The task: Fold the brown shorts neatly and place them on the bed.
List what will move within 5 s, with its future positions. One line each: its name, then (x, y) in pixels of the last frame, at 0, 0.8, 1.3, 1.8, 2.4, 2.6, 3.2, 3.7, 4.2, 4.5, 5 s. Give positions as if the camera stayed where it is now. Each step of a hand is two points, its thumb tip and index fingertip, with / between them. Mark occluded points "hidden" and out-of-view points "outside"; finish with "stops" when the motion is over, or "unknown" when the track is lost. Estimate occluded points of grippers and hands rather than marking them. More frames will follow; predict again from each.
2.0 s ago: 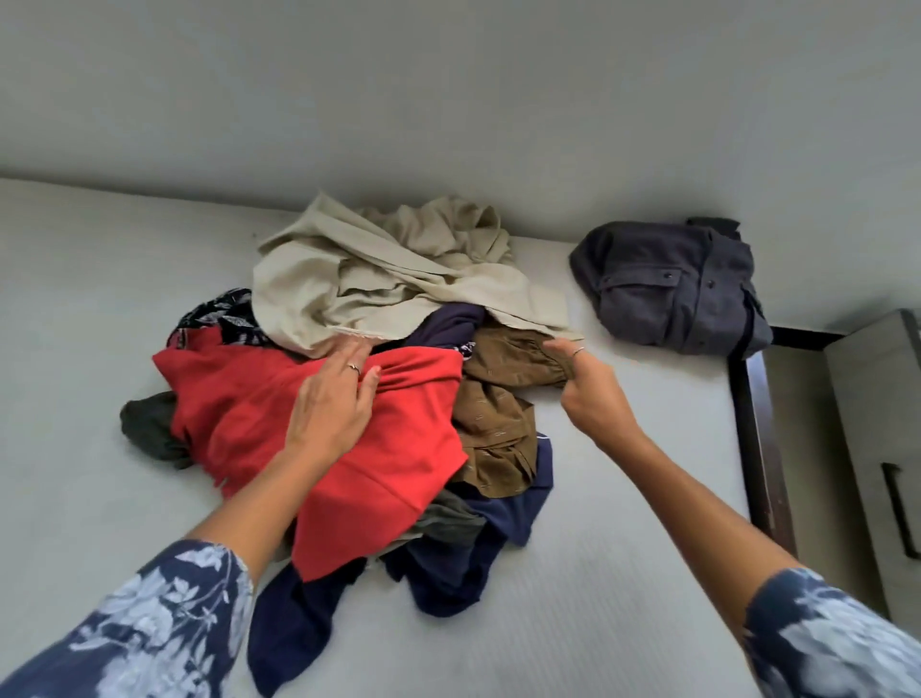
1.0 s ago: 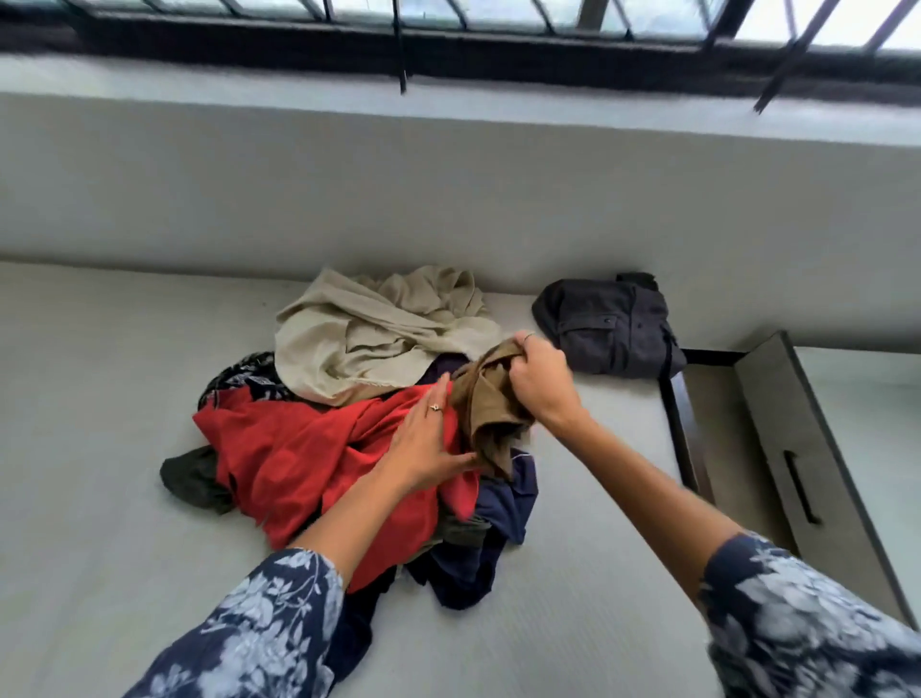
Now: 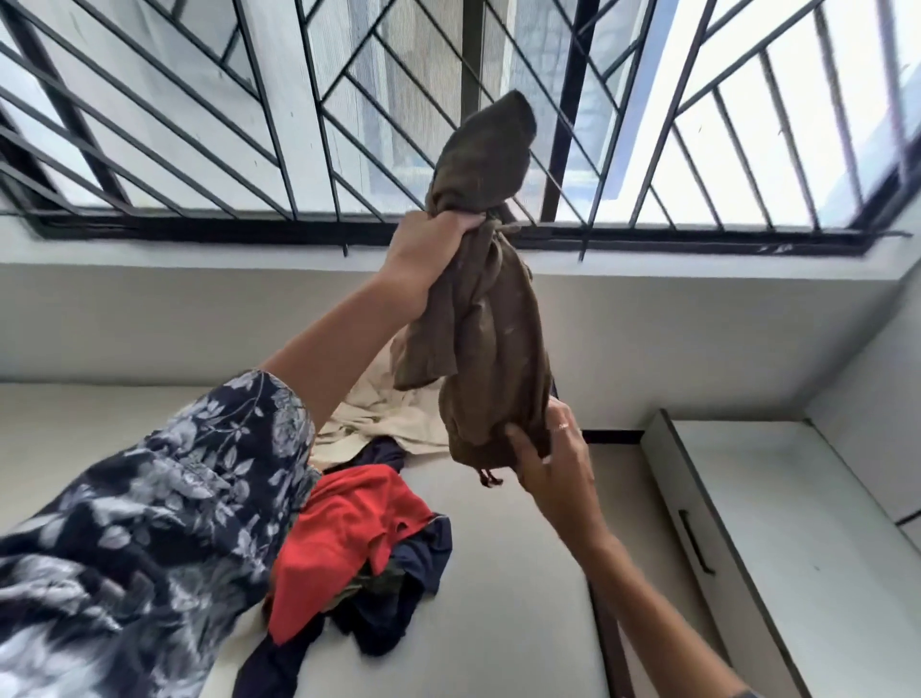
brown shorts: (484, 295) (561, 505) (509, 424) (502, 425) (536, 395) (521, 418) (511, 442) (484, 465) (513, 515) (536, 442) (513, 598)
left hand: (487, 218)/(487, 235) (517, 406)/(515, 419) (534, 323)/(542, 339) (520, 325)/(527, 316) (438, 341)/(532, 325) (435, 370)/(535, 371) (502, 355)/(517, 350) (494, 400)/(544, 358) (477, 436)/(491, 421) (496, 428)/(506, 404) outside/(488, 680)
right hand: (506, 426)/(528, 399) (547, 350)/(520, 384) (529, 395)/(547, 317) (523, 233)/(537, 268) (656, 240)/(645, 269) (639, 276)/(632, 298) (519, 385)/(528, 332) (524, 399)/(535, 318) (548, 441)/(547, 416) (571, 439)/(570, 411) outside/(547, 692)

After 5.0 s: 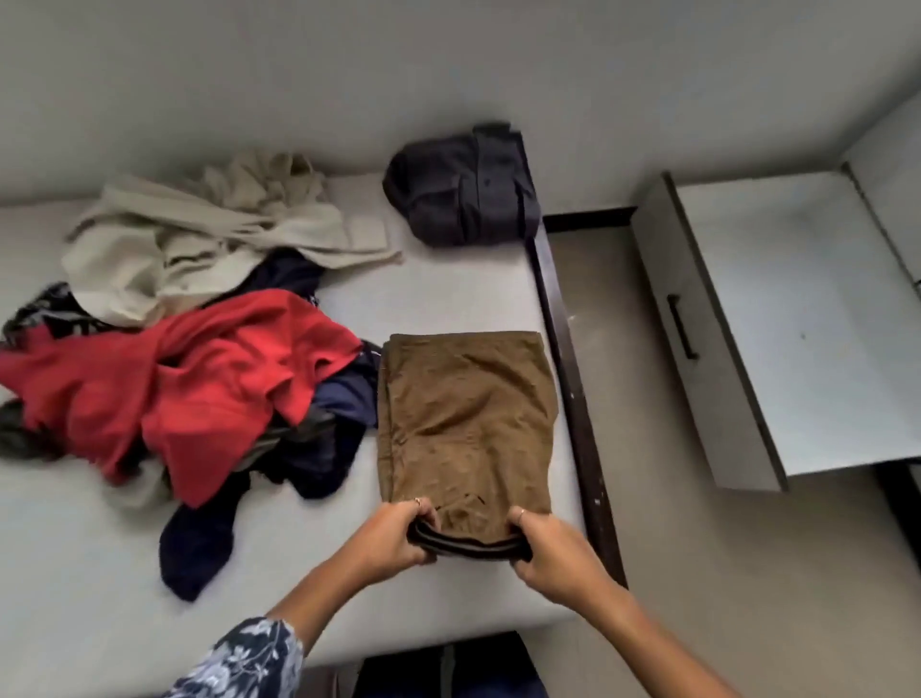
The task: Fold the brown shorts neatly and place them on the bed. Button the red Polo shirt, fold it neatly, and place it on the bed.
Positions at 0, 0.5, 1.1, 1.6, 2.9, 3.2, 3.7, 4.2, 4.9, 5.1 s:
brown shorts: (466, 436) (459, 410) (458, 397) (459, 392) (444, 318) stops
red polo shirt: (194, 381) (194, 381) (194, 381) (194, 381) (194, 381) (91, 378) outside hidden hidden hidden
left hand: (428, 560)/(435, 537) (433, 426)/(427, 400) (404, 443)/(383, 451) (427, 399)/(420, 400) (230, 444)/(217, 401) (228, 460)/(169, 410) outside (99, 168)/outside unknown
right hand: (514, 557)/(509, 534) (496, 420)/(493, 390) (508, 407)/(542, 394) (503, 385)/(510, 379) (270, 402)/(255, 357) (221, 333)/(193, 332) outside unknown

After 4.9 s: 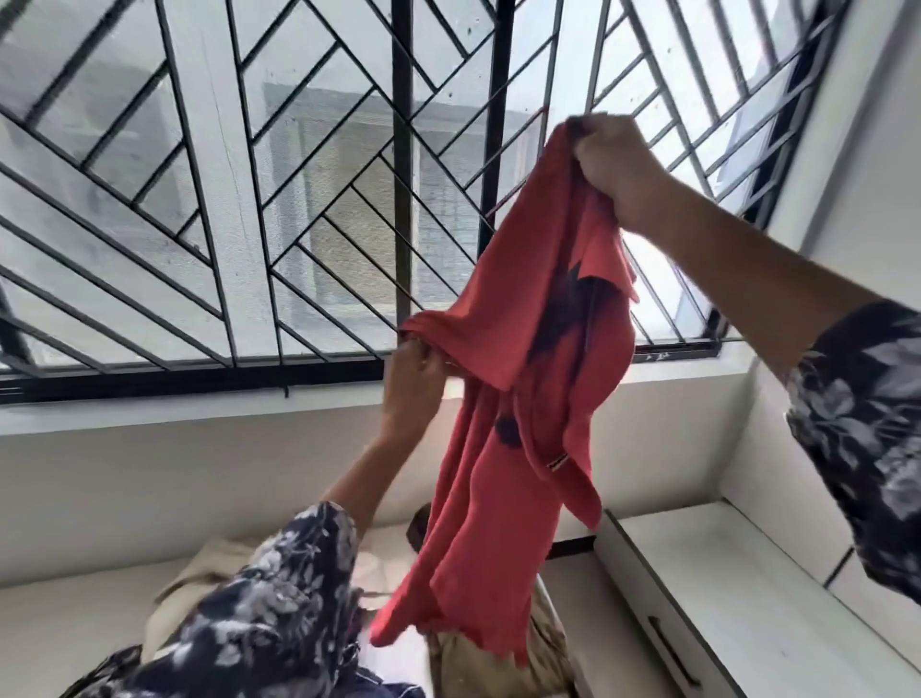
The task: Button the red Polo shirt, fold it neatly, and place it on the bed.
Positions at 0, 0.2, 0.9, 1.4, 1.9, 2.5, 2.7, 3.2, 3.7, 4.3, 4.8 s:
red polo shirt: (511, 396) (562, 413) (570, 481) (519, 447) (492, 593) outside outside outside outside outside outside
left hand: (439, 353)/(456, 367) (523, 367)/(531, 373) (568, 273)/(594, 303) (389, 223)/(419, 279) (324, 480)/(341, 501) (360, 599)/(383, 623) (389, 665)/(399, 695) (466, 695)/(445, 661) (439, 626)/(434, 639) outside outside
right hand: (575, 149)/(546, 155) (590, 172)/(576, 170) (621, 395)/(640, 326) (638, 365)/(626, 358) (610, 505)/(604, 511) (605, 619)/(605, 623) (551, 683)/(556, 674) outside (505, 622)/(503, 621) outside outside

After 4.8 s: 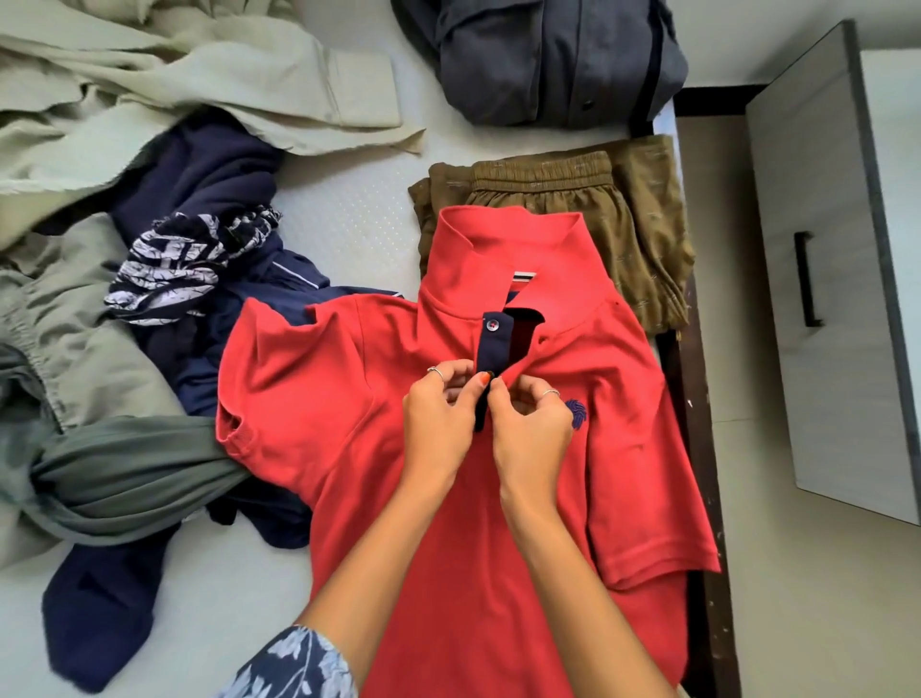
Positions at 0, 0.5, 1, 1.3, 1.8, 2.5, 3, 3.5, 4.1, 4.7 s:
left hand: (481, 376)/(481, 368) (481, 371)/(489, 365) (482, 361)/(491, 378) (489, 365)/(500, 378) (474, 361)/(483, 377) (501, 371)/(506, 387) (496, 361)/(502, 382) (511, 391)/(505, 396) (515, 346)/(513, 342) (498, 348)/(507, 344)
right hand: (496, 380)/(500, 382) (511, 390)/(498, 382) (493, 376)/(494, 382) (493, 375)/(491, 375) (494, 380)/(495, 381) (505, 382)/(504, 386) (518, 388)/(521, 384) (525, 348)/(533, 350) (526, 350)/(525, 353) (519, 351)/(517, 342)

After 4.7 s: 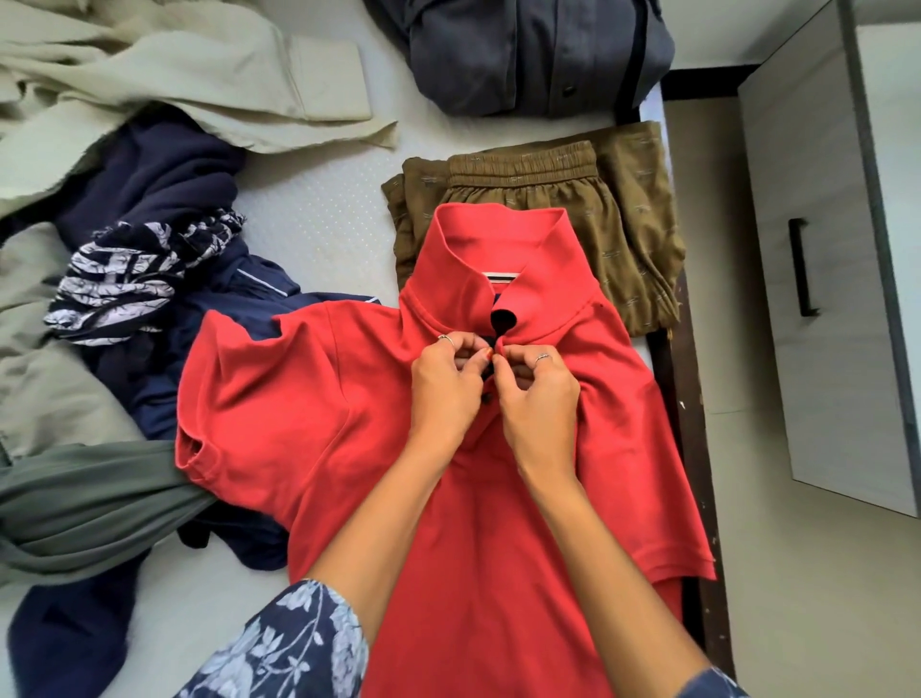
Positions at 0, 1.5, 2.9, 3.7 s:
red polo shirt: (475, 489) (480, 479) (485, 521) (505, 585)
left hand: (480, 353)/(489, 349) (474, 333)/(477, 333) (300, 321)/(300, 317) (270, 414)/(184, 433)
right hand: (502, 356)/(500, 347) (488, 346)/(490, 348) (622, 381)/(646, 383) (803, 425)/(814, 456)

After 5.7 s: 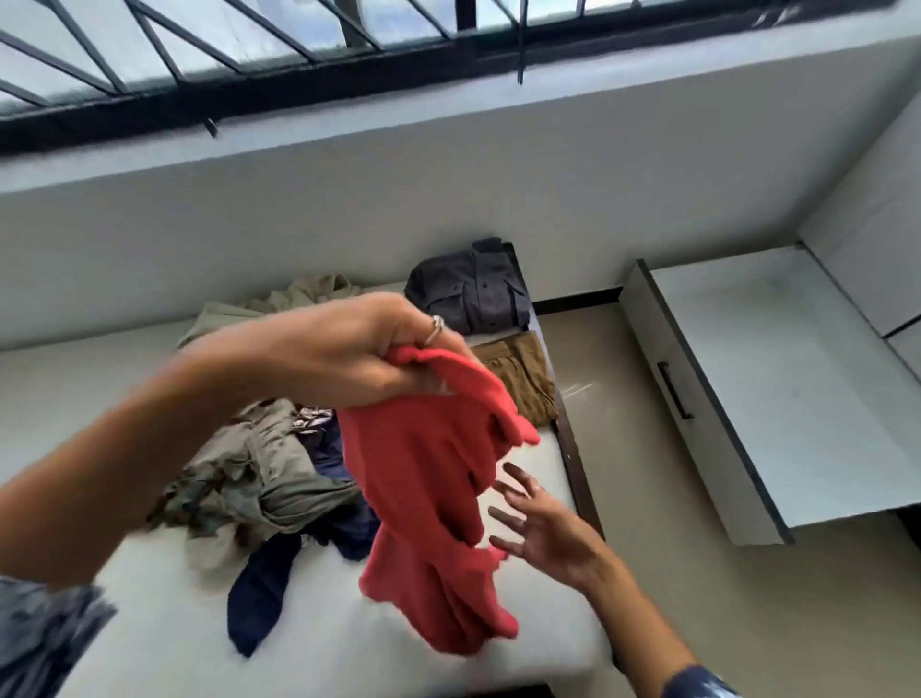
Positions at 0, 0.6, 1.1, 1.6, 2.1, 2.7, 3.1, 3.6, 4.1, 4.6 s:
red polo shirt: (432, 489) (256, 217) (378, 356) (421, 226) (451, 539) (490, 552) (485, 516) (476, 484) (474, 481) (473, 521)
left hand: (460, 383)/(487, 394) outside (77, 185)/(115, 217) (156, 150)/(169, 161) (284, 602)/(311, 596) (435, 553)/(458, 557) (501, 568)/(505, 569) (489, 556)/(490, 562) (495, 558)/(486, 573) (505, 520)/(509, 541)

